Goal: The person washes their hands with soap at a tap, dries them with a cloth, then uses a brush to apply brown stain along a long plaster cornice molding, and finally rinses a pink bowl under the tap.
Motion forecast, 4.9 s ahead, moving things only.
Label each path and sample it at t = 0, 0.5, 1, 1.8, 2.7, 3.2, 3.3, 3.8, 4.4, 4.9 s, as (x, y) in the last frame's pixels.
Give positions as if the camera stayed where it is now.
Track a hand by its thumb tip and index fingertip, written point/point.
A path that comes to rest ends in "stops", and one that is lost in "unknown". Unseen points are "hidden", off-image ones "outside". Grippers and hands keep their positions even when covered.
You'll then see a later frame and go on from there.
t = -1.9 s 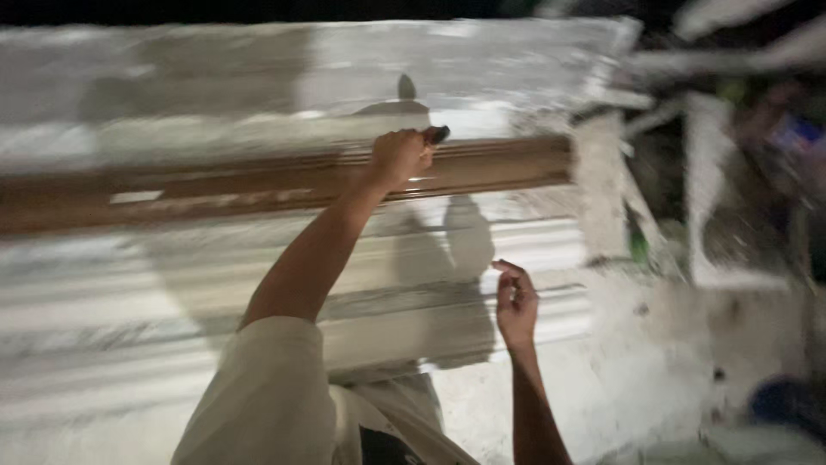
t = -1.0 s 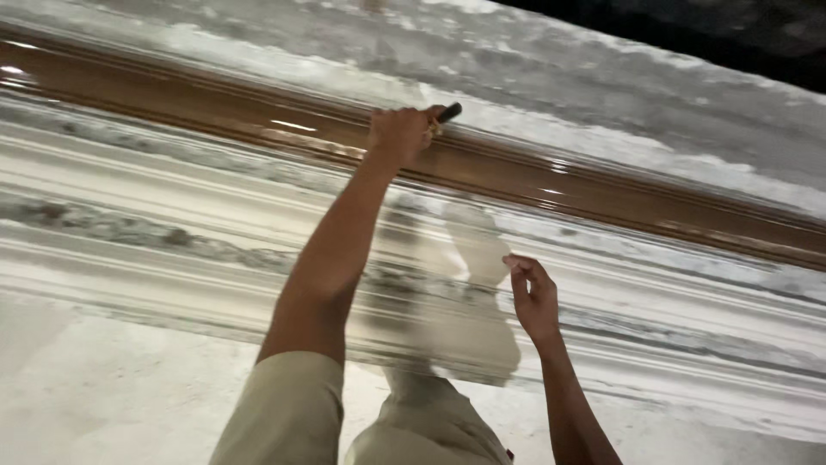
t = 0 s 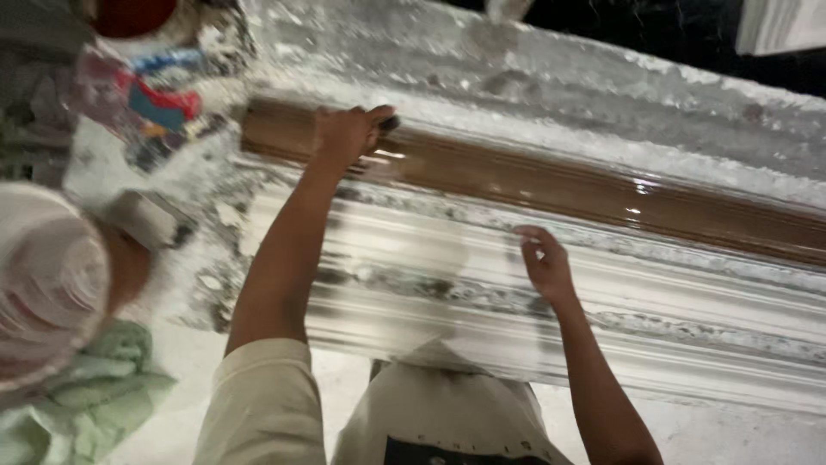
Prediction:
paintbrush with black-tipped wooden handle: (379, 127) (261, 98) (373, 111) (715, 181) outside outside outside outside (756, 231) (548, 194)
left hand: (369, 136)/(390, 113) (258, 114)/(269, 87) (381, 129)/(375, 108) (720, 191)/(701, 168) outside outside outside outside (764, 237)/(745, 222) (555, 197)/(544, 172)
right hand: (526, 243)/(520, 232) (503, 236)/(499, 226) (557, 269)/(552, 259) outside outside outside outside outside outside (660, 272)/(652, 262)

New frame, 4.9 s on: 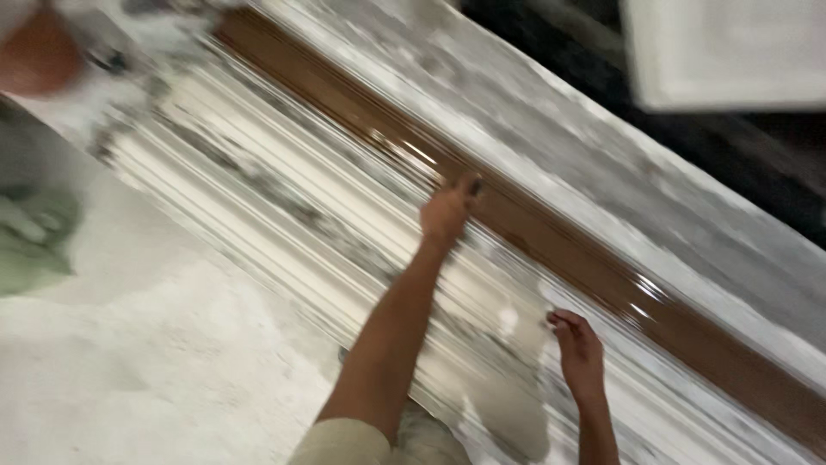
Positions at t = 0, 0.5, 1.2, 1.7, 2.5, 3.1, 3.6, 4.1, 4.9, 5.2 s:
paintbrush with black-tipped wooden handle: (470, 190) (311, 76) outside outside outside outside outside hidden hidden hidden
plaster-coated orange bucket: (36, 54) (36, 54) (36, 54) (36, 54) (36, 54) (37, 63) (61, 258) outside outside outside
left hand: (477, 199)/(474, 171) (322, 83)/(319, 66) outside outside outside outside (15, 171)/(24, 189) outside outside outside
right hand: (560, 326)/(556, 314) (430, 193)/(429, 187) (334, 150)/(344, 147) (319, 233)/(334, 232) (196, 131)/(205, 125) (89, 103)/(103, 121) (94, 317)/(113, 317) outside outside outside

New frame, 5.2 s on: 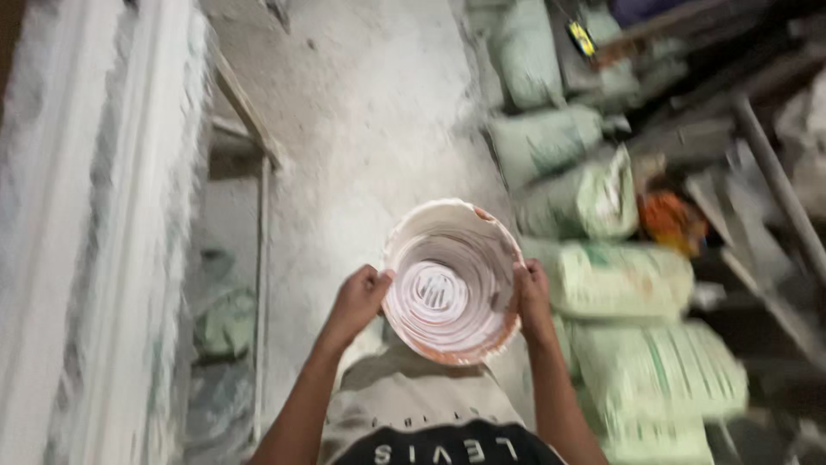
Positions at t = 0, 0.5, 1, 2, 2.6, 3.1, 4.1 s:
plaster-coated orange bucket: (453, 282) (426, 42) outside outside outside outside outside
left hand: (390, 272)/(380, 291) (374, 44)/(365, 64) outside outside outside outside outside
right hand: (519, 266)/(517, 273) (491, 51)/(491, 62) outside outside outside outside outside

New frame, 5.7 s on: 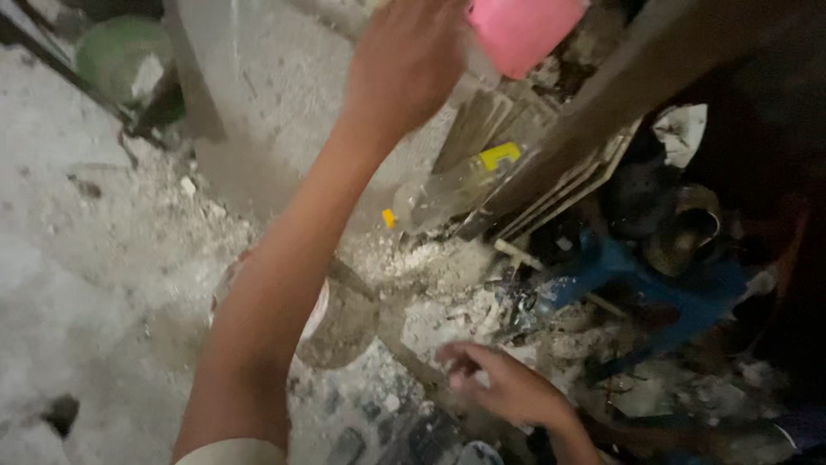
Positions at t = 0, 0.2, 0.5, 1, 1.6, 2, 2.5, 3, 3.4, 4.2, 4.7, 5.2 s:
pink plastic dipper bowl: (523, 28) (524, 16) (286, 120) (459, 290) (465, 285) (468, 282) (469, 281) (471, 281) (469, 280) (475, 281) stops
metal tap handle: (519, 300) (519, 300) (519, 300) (495, 272) (504, 274) stops
left hand: (440, 63)/(441, 37) (453, 1)/outside (332, 255)/(324, 230) (443, 331)/(437, 339) (445, 321)/(438, 330) (449, 319)/(442, 329) (450, 315)/(441, 327) (451, 315)/(443, 326) (450, 314)/(448, 327) (453, 312)/(449, 323) (452, 315)/(445, 331) (453, 313)/(452, 336)
right hand: (458, 376)/(442, 358) (499, 375)/(486, 362) (509, 334)/(513, 300) (488, 274)/(492, 256) (503, 277)/(505, 247) (517, 281)/(505, 257) (520, 282)/(505, 258) stops

